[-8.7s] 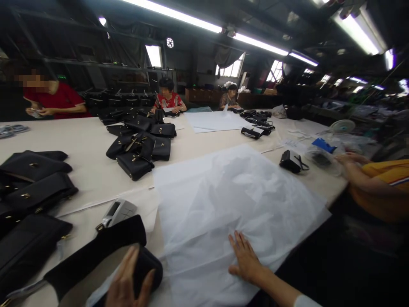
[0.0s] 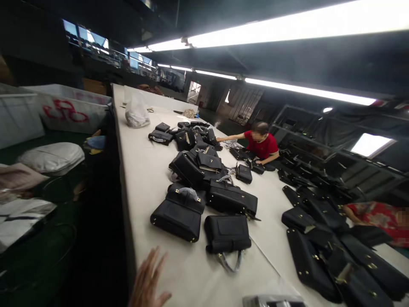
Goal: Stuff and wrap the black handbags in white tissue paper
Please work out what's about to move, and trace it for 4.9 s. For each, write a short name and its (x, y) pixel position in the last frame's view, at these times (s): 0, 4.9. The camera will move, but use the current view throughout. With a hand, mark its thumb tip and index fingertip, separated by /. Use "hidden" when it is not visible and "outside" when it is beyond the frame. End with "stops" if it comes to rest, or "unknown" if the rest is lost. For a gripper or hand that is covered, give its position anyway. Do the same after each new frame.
left hand: (167, 290)/(168, 261) outside

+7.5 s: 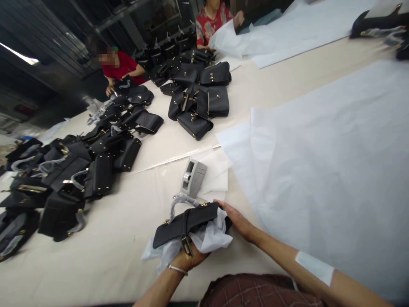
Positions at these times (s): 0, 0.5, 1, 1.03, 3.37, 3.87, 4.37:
black handbag with gold clasp: (190, 229) (201, 218) (198, 207) (198, 206) (194, 224) (201, 223) (200, 241)
white tissue paper sheet: hidden hidden (189, 212) (189, 212) hidden hidden (192, 267)
right hand: (222, 204)/(212, 201) (218, 206)/(213, 204) (191, 278)/(184, 273) (182, 285)/(176, 282) unknown

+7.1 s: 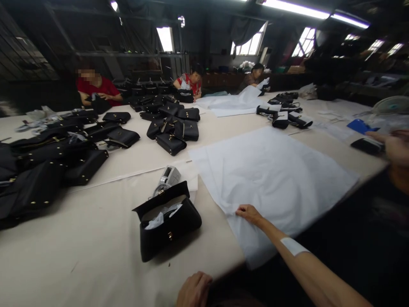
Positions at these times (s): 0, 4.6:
white tissue paper sheet: (275, 183) (266, 160)
right hand: (236, 212)/(239, 216) (283, 163)/(274, 163)

